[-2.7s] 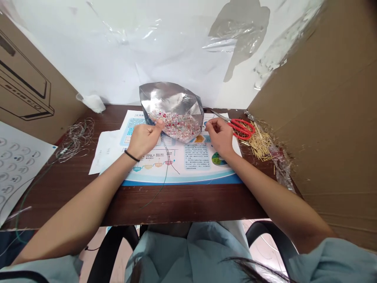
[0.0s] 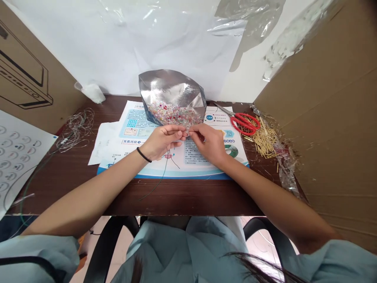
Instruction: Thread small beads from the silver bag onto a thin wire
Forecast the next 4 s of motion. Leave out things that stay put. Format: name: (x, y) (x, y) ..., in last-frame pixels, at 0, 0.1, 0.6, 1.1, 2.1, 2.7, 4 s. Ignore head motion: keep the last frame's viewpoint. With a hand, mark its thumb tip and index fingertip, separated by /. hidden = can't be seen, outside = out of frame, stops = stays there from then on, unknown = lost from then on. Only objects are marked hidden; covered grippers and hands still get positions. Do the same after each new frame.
left hand: (185, 132)/(184, 130) (185, 131)/(184, 131) (185, 130)/(184, 135) (187, 130)/(184, 137) (189, 133)/(187, 139) (189, 134)/(187, 141) (185, 133)/(182, 142)
right hand: (192, 132)/(188, 133) (190, 133)/(187, 135) (192, 131)/(186, 133) (191, 132)/(187, 134) (192, 132)/(192, 136) (190, 133)/(191, 139) (185, 137)/(185, 138)

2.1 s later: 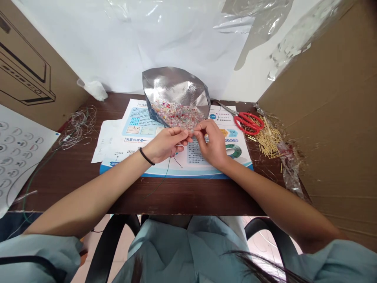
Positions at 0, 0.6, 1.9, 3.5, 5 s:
thin dark beading wire: (171, 154) (171, 155) (170, 155) (171, 151) (166, 135)
left hand: (193, 132)/(191, 137) (193, 133)/(190, 140) (189, 132)/(186, 141) (181, 125)/(179, 137) (180, 116)/(184, 119)
right hand: (197, 130)/(196, 134) (195, 132)/(195, 138) (190, 135)/(189, 137) (214, 117)/(209, 126) (206, 123)/(203, 126)

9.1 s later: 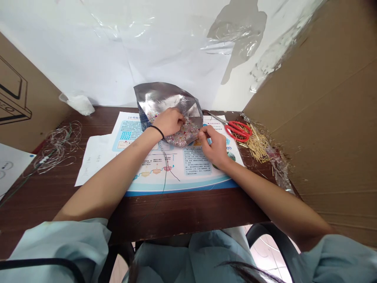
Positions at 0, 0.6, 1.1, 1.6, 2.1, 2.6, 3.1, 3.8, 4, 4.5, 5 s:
left hand: (180, 122)/(184, 124) (173, 120)/(179, 119) (168, 124)/(176, 124) (164, 121)/(165, 118) (174, 132)/(172, 121) (178, 115)/(183, 115) (175, 105)/(185, 105) (177, 107)/(185, 106) (178, 110)/(184, 107) (178, 115)/(185, 106) (180, 114)/(184, 104)

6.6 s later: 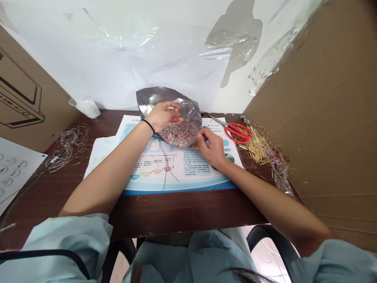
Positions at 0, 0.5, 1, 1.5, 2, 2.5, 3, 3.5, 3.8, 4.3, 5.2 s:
thin dark beading wire: (164, 151) (165, 151) (168, 164) (168, 163) (170, 167) stops
left hand: (178, 112)/(180, 110) (181, 115)/(185, 112) (179, 134)/(181, 140) (177, 147)/(179, 144) (182, 148)/(181, 149) (180, 148)/(181, 148) (182, 149)/(183, 148) (183, 148)/(184, 147) (183, 149)/(185, 148) (185, 149)/(183, 152) (184, 149)/(183, 155)
right hand: (199, 136)/(198, 140) (199, 135)/(198, 140) (196, 138)/(193, 141) (190, 144)/(186, 145) (190, 144)/(187, 145) (196, 137)/(195, 139) (203, 130)/(201, 132) (195, 141)/(193, 144) (192, 148)/(189, 151) (190, 149)/(187, 153) (187, 150)/(185, 151)

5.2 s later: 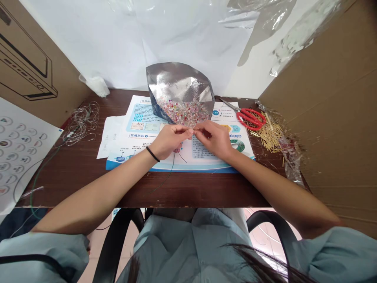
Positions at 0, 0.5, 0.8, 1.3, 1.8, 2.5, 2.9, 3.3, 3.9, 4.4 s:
thin dark beading wire: (177, 148) (174, 140) (174, 139) (174, 141) (174, 142) (176, 144) (177, 146) (176, 146) (173, 136) (173, 136)
left hand: (193, 131)/(192, 137) (183, 123)/(180, 127) (173, 118)/(171, 122) (175, 120)/(176, 125) (177, 119)/(175, 125) (188, 129)/(184, 134) (196, 135)/(188, 140) (191, 140)/(186, 142) (163, 142)/(161, 139) (160, 146)/(157, 145)
right hand: (196, 131)/(193, 132) (197, 132)/(195, 133) (201, 132)/(202, 137) (170, 199)/(177, 190) (182, 177)/(181, 179) (182, 160)/(176, 160) (193, 136)/(192, 129) (190, 137)/(188, 122) (208, 121)/(203, 123) (206, 123)/(201, 126)

